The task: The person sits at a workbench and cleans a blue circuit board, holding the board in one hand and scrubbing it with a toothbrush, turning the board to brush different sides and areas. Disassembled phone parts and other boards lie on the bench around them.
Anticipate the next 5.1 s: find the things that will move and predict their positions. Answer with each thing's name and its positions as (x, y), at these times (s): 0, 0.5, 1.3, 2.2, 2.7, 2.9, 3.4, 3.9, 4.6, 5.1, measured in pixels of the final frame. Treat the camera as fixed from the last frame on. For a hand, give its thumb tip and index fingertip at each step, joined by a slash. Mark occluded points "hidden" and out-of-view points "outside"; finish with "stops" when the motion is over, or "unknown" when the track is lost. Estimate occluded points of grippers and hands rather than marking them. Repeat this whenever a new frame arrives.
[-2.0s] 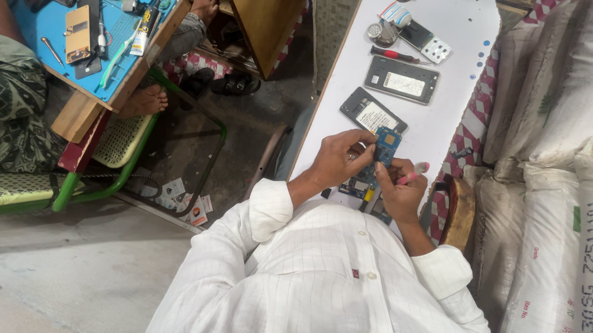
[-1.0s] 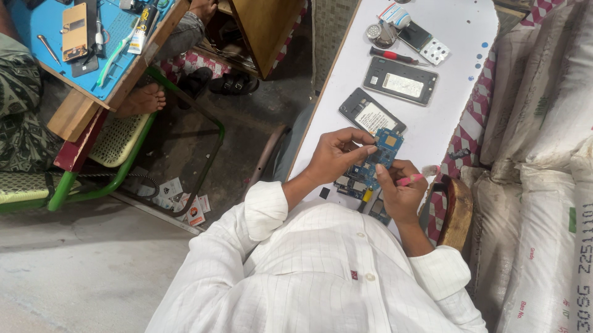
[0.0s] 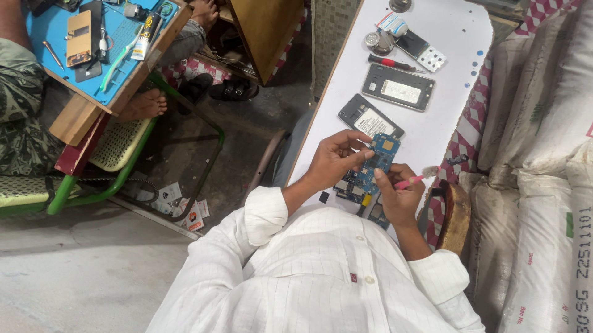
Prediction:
blue circuit board: (378, 160) (373, 163) (367, 162) (369, 161) (369, 159) (368, 160) (375, 172) (367, 169) (368, 172) (360, 164)
pink toothbrush: (412, 180) (412, 174) (406, 165) (408, 165) (409, 164) (406, 166) (413, 164) (412, 167) (414, 169) (403, 169)
left hand: (369, 154)/(371, 142) (362, 158)/(368, 149) (356, 157)/(356, 150) (361, 156)/(364, 146) (357, 154)/(361, 139) (356, 153)/(359, 133) (363, 165)/(371, 144) (357, 152)/(365, 147) (358, 162)/(363, 153) (349, 151)/(352, 146)
right hand: (378, 172)/(381, 169) (376, 173)/(377, 170) (372, 171)/(371, 166) (374, 170)/(373, 166) (374, 168)/(373, 163) (372, 169)/(371, 164) (380, 165)/(375, 162) (382, 166)/(375, 167) (381, 168)/(378, 171) (369, 173)/(370, 177)

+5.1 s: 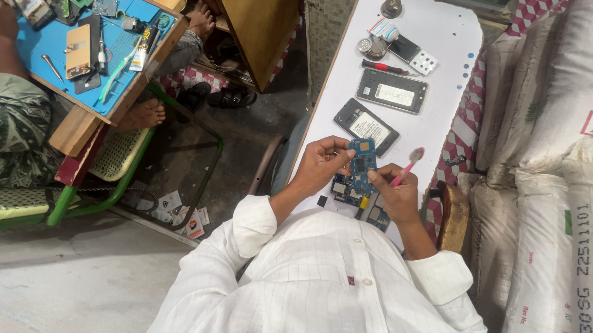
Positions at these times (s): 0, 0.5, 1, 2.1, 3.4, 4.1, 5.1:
blue circuit board: (363, 166) (364, 171) (363, 177) (362, 183) (359, 184) (378, 160) (383, 166)
pink toothbrush: (406, 170) (402, 171) (401, 170) (397, 174) (397, 174) (428, 166) (436, 169)
left hand: (352, 153)/(354, 148) (356, 157)/(357, 157) (356, 160)/(357, 160) (360, 164)/(359, 165) (358, 164)/(359, 164) (355, 166)/(352, 168) (365, 179)/(366, 183)
right hand: (372, 175)/(373, 179) (370, 175)/(374, 182) (368, 177)/(372, 181) (369, 181)/(368, 188) (365, 183)/(371, 190) (394, 166)/(398, 170) (405, 161)/(404, 156)

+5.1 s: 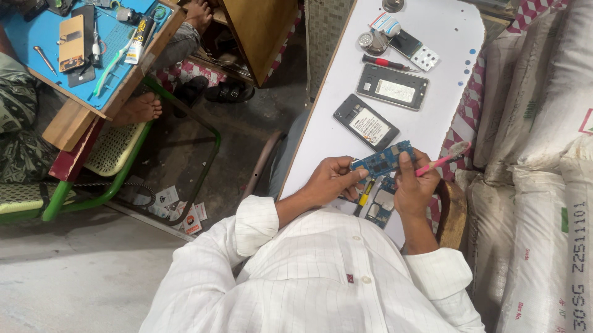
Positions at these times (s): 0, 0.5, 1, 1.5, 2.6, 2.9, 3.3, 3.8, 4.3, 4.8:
blue circuit board: (382, 160) (381, 158) (382, 160) (383, 161) (382, 165) (368, 161) (357, 156) (362, 155) (370, 157) (374, 178)
pink toothbrush: (436, 163) (429, 162) (425, 162) (426, 165) (416, 164) (427, 163) (400, 168) (402, 165) (406, 162) (406, 168)
left hand: (363, 173)/(364, 177) (362, 171)/(361, 177) (361, 171)/(359, 178) (363, 177)/(363, 181) (364, 173)/(365, 173) (355, 163)/(355, 161) (343, 142)/(344, 143) (351, 140)/(354, 132) (358, 145)/(362, 132) (372, 161)/(376, 152)
right hand: (404, 155)/(403, 150) (390, 159)/(395, 161) (390, 159)/(390, 161) (391, 161)/(390, 166) (382, 163)/(385, 171) (387, 163)/(401, 141) (367, 171)/(372, 152) (369, 167)/(371, 162) (375, 163)/(376, 167) (376, 168)/(375, 173)

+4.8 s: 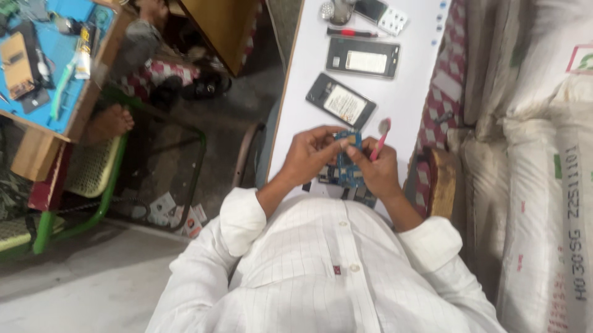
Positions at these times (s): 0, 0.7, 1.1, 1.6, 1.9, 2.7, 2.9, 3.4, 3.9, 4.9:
blue circuit board: (348, 159) (349, 151) (345, 156) (340, 160) (339, 161) (336, 160) (335, 158) (334, 154) (339, 157) (332, 152)
left hand: (343, 143)/(347, 133) (335, 139)/(335, 136) (337, 141)/(335, 136) (333, 140)/(334, 138) (332, 141)/(335, 138) (330, 142)/(331, 138) (328, 140)/(329, 136) (324, 136)/(325, 132) (328, 141)/(329, 131) (320, 131)/(323, 135)

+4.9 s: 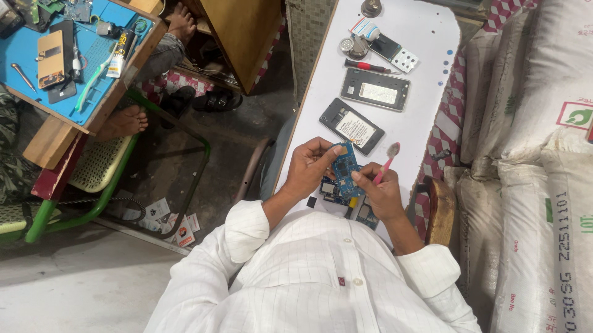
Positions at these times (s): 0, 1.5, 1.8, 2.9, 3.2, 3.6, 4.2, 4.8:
blue circuit board: (346, 171) (353, 154) (358, 157) (350, 158) (346, 156) (343, 154) (350, 158) (358, 161)
pink toothbrush: (385, 166) (401, 161) (409, 161) (398, 164) (401, 164) (397, 164) (403, 161) (407, 164)
left hand: (337, 149)/(339, 153) (332, 144)/(333, 147) (340, 153)/(339, 158) (335, 147)/(338, 146) (331, 145)/(334, 144) (329, 140)/(332, 140) (337, 149)/(338, 139) (344, 160)/(340, 149)
right hand: (355, 175)/(356, 180) (370, 167)/(370, 169) (381, 162)/(384, 166) (365, 169)/(367, 175) (370, 167)/(370, 174) (365, 172)/(363, 175) (368, 169)/(371, 174) (373, 166)/(371, 166)

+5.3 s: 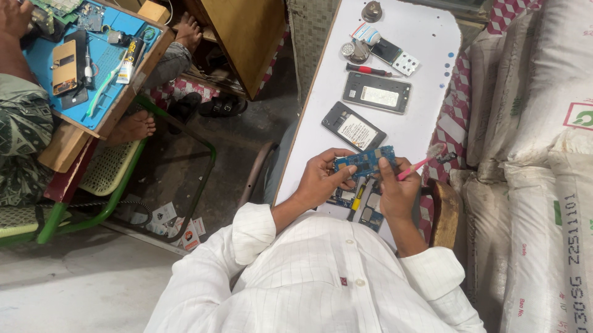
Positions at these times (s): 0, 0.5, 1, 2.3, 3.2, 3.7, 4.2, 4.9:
left hand: (353, 169)/(355, 156) (353, 168)/(354, 157) (355, 168)/(355, 158) (355, 168)/(354, 157) (347, 159)/(349, 157) (342, 156)/(344, 152) (350, 162)/(351, 160) (348, 163)/(351, 158)
right hand: (384, 162)/(383, 164) (390, 159)/(387, 162) (387, 160)/(395, 159) (392, 157)/(393, 155) (390, 158)/(389, 170) (386, 161)/(381, 167) (391, 159)/(391, 180) (387, 159)/(386, 177)

